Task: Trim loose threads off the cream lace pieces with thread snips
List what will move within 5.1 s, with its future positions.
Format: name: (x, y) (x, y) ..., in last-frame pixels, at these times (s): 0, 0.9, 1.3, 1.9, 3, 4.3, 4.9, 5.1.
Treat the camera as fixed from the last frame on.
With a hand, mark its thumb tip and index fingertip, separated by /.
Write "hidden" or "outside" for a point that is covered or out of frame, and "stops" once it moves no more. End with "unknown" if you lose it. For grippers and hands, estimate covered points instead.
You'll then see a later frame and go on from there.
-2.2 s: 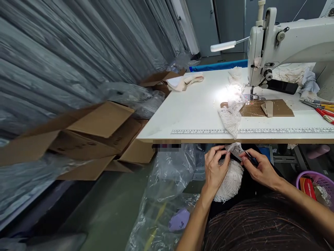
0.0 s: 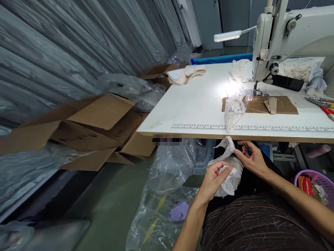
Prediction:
blue-handled thread snips: (247, 149) (252, 182) (238, 161) (236, 159) (259, 155) (246, 146) (245, 150) (247, 180)
cream lace piece: (226, 148) (233, 180) (230, 180) (229, 179) (227, 175) hidden hidden hidden
cream lace piece: (234, 113) (229, 139) (230, 137) (230, 137) (251, 163) (232, 178) (232, 178) hidden
cream lace piece: hidden (234, 108) (234, 108) (234, 108) (234, 108) (223, 144) (221, 143) (231, 175)
cream lace piece: hidden hidden hidden hidden (234, 108) (234, 108) (234, 108) (232, 128)
left hand: (235, 166)/(233, 169) (236, 168)/(236, 168) (238, 165)/(238, 166) (235, 164)/(235, 166) (227, 169)/(225, 161) (219, 146)/(219, 142) (210, 151)/(205, 148) (205, 157)/(203, 151)
right hand: (233, 151)/(236, 147) (237, 187)/(244, 187) (237, 157)/(240, 170) (234, 156)/(241, 168) (246, 157)/(251, 162) (238, 140)/(230, 149) (228, 150)/(229, 153) (232, 182)/(232, 186)

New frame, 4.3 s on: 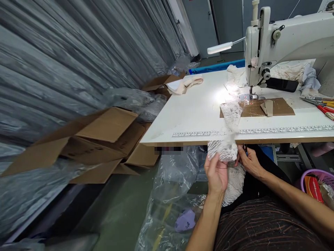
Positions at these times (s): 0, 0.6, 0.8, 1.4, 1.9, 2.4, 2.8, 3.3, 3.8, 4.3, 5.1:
blue-handled thread snips: (245, 150) (244, 154) (248, 184) (253, 175) (234, 168) (236, 170) (255, 157) (257, 154) (245, 166) (239, 163) (233, 166)
cream lace piece: (222, 150) (220, 149) (231, 181) (235, 193) (232, 191) (230, 189) (229, 185) (229, 185) hidden hidden hidden
cream lace piece: (231, 115) (231, 115) (227, 135) (228, 143) (224, 149) (224, 149) (232, 152) (227, 155) (240, 188) (230, 186) (225, 188)
cream lace piece: hidden hidden (229, 117) (229, 117) (229, 117) (229, 117) (229, 117) (229, 117) (229, 136) stops
left hand: (219, 151)/(219, 147) (211, 157)/(206, 154) (206, 163)/(204, 158) (239, 176)/(234, 171) (233, 175)/(234, 175) (236, 176)/(236, 179) (228, 149)/(219, 145) (232, 155)/(225, 162) (235, 180)/(235, 179) (234, 169)/(235, 170) (233, 169)/(235, 172)
right hand: (237, 145)/(230, 153) (228, 156)/(229, 157) (233, 187)/(234, 191) (243, 177)/(243, 180) (231, 167)/(239, 178) (231, 171)/(239, 179) (245, 156)/(247, 160) (250, 150)/(244, 148) (238, 169)/(239, 177) (238, 166)/(239, 175) (231, 166)/(238, 175)

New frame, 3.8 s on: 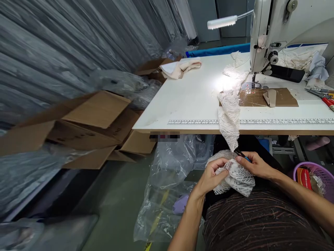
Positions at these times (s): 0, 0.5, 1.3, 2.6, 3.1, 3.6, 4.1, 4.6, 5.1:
blue-handled thread snips: (243, 156) (237, 154) (231, 156) (242, 170) (245, 141) (246, 158) (246, 184) (248, 167) (237, 158)
cream lace piece: (239, 178) (229, 175) (224, 177) (235, 192) (236, 180) (236, 180) hidden hidden hidden
cream lace piece: (229, 125) (228, 124) (228, 124) (228, 124) (228, 124) (226, 152) (237, 192) (228, 180) (228, 179)
cream lace piece: hidden hidden hidden hidden hidden (233, 109) (231, 134) (233, 145) (233, 145)
left hand: (232, 170)/(232, 168) (232, 158)/(233, 160) (231, 159)/(232, 162) (226, 169)/(229, 171) (221, 146)/(219, 141) (212, 154)/(214, 157) (237, 171)/(244, 168) (237, 167)/(235, 162) (233, 164)/(234, 165)
right hand: (236, 159)/(236, 167) (236, 156)/(236, 165) (228, 156)/(235, 165) (230, 180)/(228, 177) (235, 138)/(235, 147) (233, 162)/(237, 167) (239, 191)/(249, 198) (240, 170)/(240, 170) (234, 158)/(242, 169)

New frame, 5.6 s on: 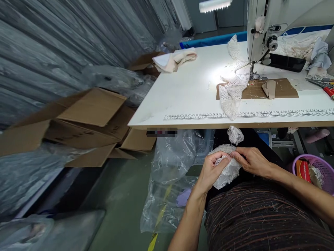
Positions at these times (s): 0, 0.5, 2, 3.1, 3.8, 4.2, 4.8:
blue-handled thread snips: (235, 151) (244, 139) (229, 159) (233, 159) (245, 152) (250, 164) (251, 155)
cream lace piece: (235, 135) (232, 134) (228, 175) (233, 178) (226, 170) hidden hidden
cream lace piece: (230, 100) (230, 100) (230, 100) (230, 100) (230, 100) (226, 146) (232, 163)
cream lace piece: hidden hidden hidden hidden hidden (237, 112) (233, 140)
left hand: (232, 157)/(233, 160) (232, 156)/(232, 160) (230, 162)/(228, 168) (234, 167)/(230, 166) (226, 143)/(225, 139) (227, 169)/(229, 174) (238, 187)/(244, 191)
right hand: (231, 154)/(239, 162) (232, 137)/(235, 137) (227, 158)/(235, 167) (229, 162)/(230, 169) (236, 152)/(234, 152) (238, 165)/(236, 172) (235, 158)/(242, 164)

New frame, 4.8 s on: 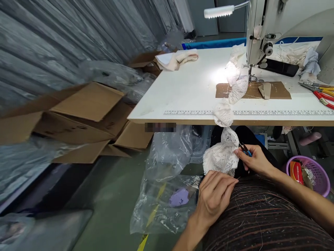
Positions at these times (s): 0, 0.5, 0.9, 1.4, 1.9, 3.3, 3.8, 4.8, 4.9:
blue-handled thread snips: (246, 150) (250, 144) (249, 143) (246, 146) (235, 163) (239, 156) (233, 153) (246, 138) (240, 135)
cream lace piece: (230, 136) (235, 133) (235, 133) (234, 134) (230, 135) (229, 173) (223, 173) (223, 186) (210, 184)
cream lace piece: (223, 113) (223, 113) (223, 113) (223, 113) (223, 113) (223, 113) (223, 113) (224, 137) (223, 137)
left hand: (232, 179)/(237, 183) (231, 176)/(233, 180) (234, 160)/(231, 155) (232, 163)/(231, 167) (225, 164)/(227, 169) (232, 162)/(232, 162) (230, 159)/(229, 162) (229, 183)/(230, 188) (220, 174)/(221, 179)
right hand: (230, 152)/(237, 158) (235, 142)/(239, 147) (234, 141)/(237, 147) (234, 144)/(237, 151) (233, 157)/(235, 174) (237, 157)/(240, 168) (229, 151)/(236, 164) (235, 139)/(234, 134) (230, 136)/(231, 134)

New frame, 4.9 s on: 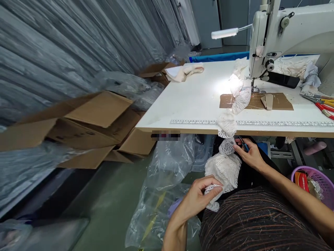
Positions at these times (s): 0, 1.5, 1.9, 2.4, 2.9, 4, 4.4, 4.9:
blue-handled thread snips: (244, 144) (270, 150) (262, 171) (273, 166) (247, 143) (230, 144) (228, 148) (236, 154)
cream lace piece: (227, 146) (228, 167) (228, 171) (228, 169) (228, 169) (223, 168) (222, 168) (222, 171)
cream lace piece: (227, 123) (222, 127) (222, 130) (219, 129) stops
left hand: (223, 186)/(224, 191) (227, 147)/(222, 151) (231, 149)/(227, 154) (228, 149)/(225, 152) (233, 151)/(229, 156) (228, 148)/(227, 152) (227, 149)/(226, 154) (225, 152)/(227, 151)
right hand: (233, 146)/(234, 143) (253, 152)/(256, 156) (247, 174)/(254, 177) (260, 169)/(266, 174) (234, 145)/(237, 150) (225, 141)/(228, 152) (225, 146)/(232, 156) (227, 158)/(232, 160)

